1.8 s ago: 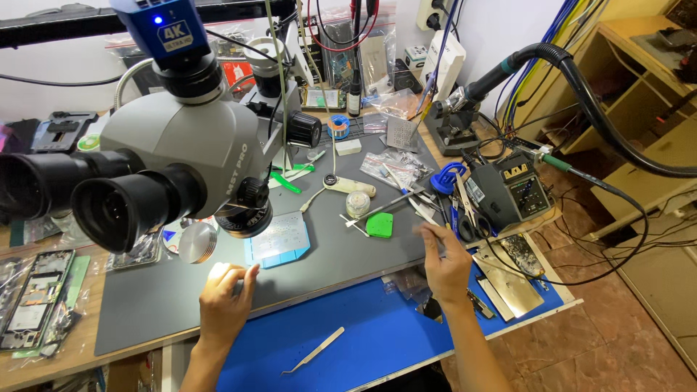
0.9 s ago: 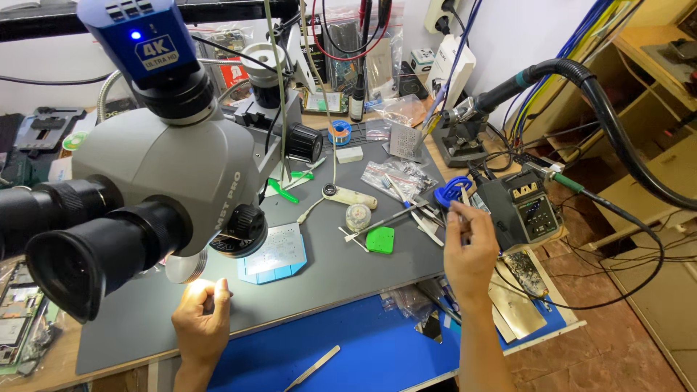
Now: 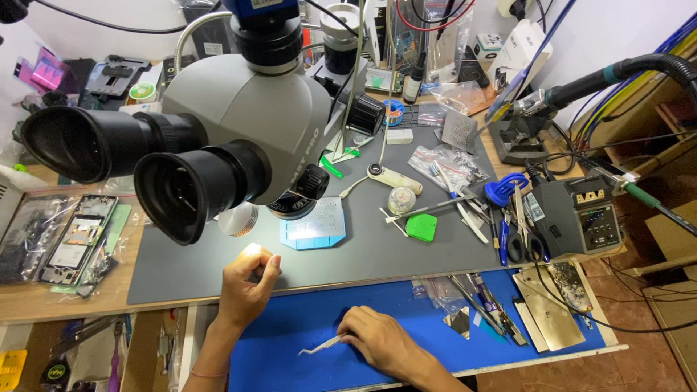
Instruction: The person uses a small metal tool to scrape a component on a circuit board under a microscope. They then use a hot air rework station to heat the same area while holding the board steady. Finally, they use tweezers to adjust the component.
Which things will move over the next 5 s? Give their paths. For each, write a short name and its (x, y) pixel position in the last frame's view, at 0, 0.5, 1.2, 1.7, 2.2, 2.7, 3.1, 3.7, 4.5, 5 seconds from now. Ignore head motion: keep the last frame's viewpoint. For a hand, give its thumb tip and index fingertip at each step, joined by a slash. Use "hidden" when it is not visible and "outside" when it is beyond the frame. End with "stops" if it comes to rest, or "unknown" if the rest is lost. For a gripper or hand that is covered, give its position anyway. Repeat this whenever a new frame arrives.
curved metal tweezers: (326, 344) (351, 273) (302, 269) (297, 260) (245, 229) (268, 223) (271, 223) (270, 224) (274, 222) (277, 222)
left hand: (276, 258)/(274, 278) (327, 298)/(336, 295) (287, 263)/(298, 266) (290, 260)/(296, 248) (247, 232)/(232, 222) (267, 224)/(253, 208) (269, 221)/(260, 214) (270, 217)/(263, 210) (269, 219)/(264, 213) (268, 219)/(265, 207)
right hand: (341, 338)/(344, 335) (350, 281)/(346, 272) (351, 274)/(348, 270) (337, 272)/(336, 282) (367, 231)/(365, 238) (369, 235)/(368, 240) (370, 236)/(369, 241) stops

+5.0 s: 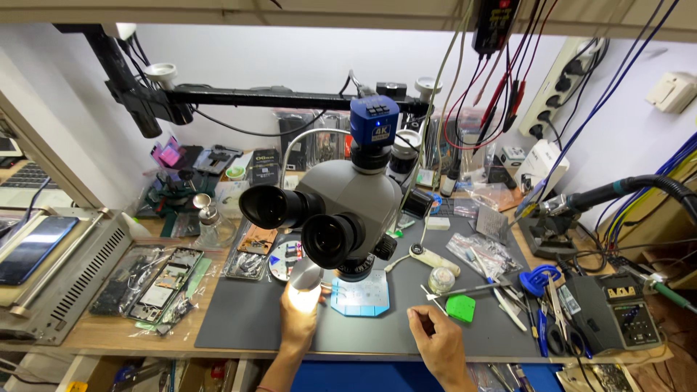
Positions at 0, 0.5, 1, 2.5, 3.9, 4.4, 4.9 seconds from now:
black and teal hot air gun with hose: (591, 198) (591, 198) (591, 198) (591, 198) (420, 286) (413, 282) (409, 283)
right hand: (411, 314)/(411, 319) (412, 313)/(410, 316) (411, 313)/(410, 317) (595, 215)/(630, 213) (397, 280)/(420, 273) (388, 275)/(400, 271) (383, 277)/(399, 272)

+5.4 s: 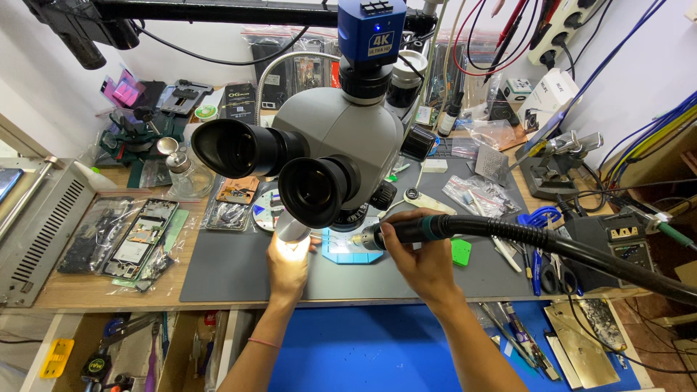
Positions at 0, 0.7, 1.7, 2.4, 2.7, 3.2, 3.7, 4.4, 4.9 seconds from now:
left hand: (307, 236)/(304, 229) (307, 236)/(304, 228) (308, 237)/(303, 228) (310, 233)/(302, 217) (308, 235)/(303, 218) (310, 234)/(300, 215) (310, 232)/(303, 216) (309, 238)/(301, 227) (309, 238)/(303, 229)
right hand: (383, 222)/(391, 221) (381, 222)/(392, 219) (381, 220)/(392, 219) (390, 225)/(406, 216) (390, 225)/(401, 219) (392, 224)/(402, 221) (395, 223)/(407, 218) (400, 222)/(417, 219) (392, 216)/(408, 209)

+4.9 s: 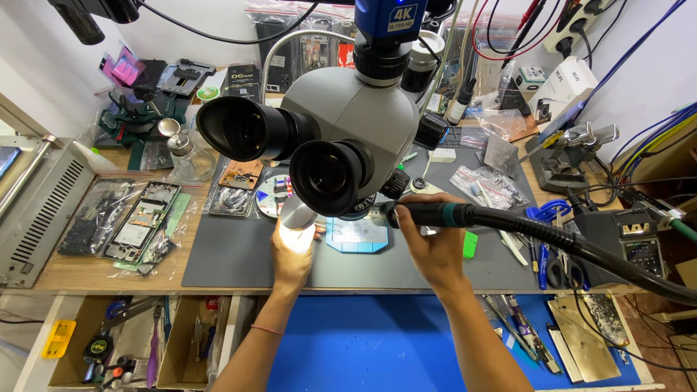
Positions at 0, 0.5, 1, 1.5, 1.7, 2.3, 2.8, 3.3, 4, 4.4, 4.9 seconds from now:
black and teal hot air gun with hose: (427, 215) (417, 214) (416, 213) (416, 213) (419, 219) (416, 222) (421, 222) (430, 224) (429, 225) (434, 224) (469, 225)
right hand: (399, 205)/(416, 199) (389, 209)/(412, 202) (389, 209)/(412, 200) (389, 208)/(413, 200) (393, 212)/(416, 206) (390, 216)/(411, 209) (395, 214)/(415, 209) (407, 213)/(425, 209) (409, 219)/(426, 211) (411, 219)/(427, 213) (448, 214)/(469, 211)

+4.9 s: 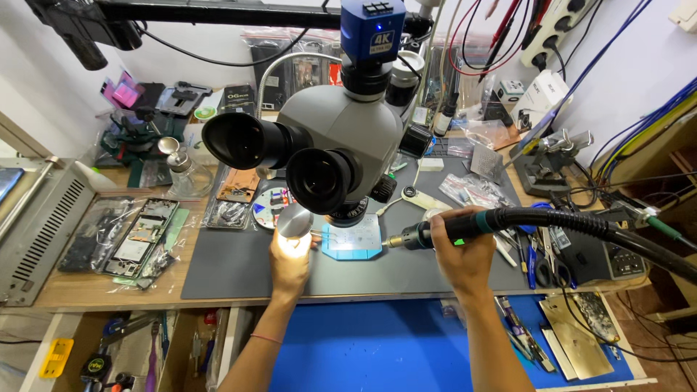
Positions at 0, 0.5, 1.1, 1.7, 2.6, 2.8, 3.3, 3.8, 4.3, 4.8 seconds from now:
black and teal hot air gun with hose: (455, 228) (460, 216) (460, 216) (458, 224) (431, 234) (436, 235) (423, 233) (411, 232) (406, 229) (405, 229)
right hand: (435, 218)/(455, 214) (442, 206)/(463, 203) (438, 203)/(459, 202) (435, 209)/(458, 210) (405, 222)/(417, 222) (410, 223)/(427, 221) (396, 223)/(414, 222) (384, 223)/(400, 220) (379, 223)/(393, 221) (379, 223)/(391, 221)

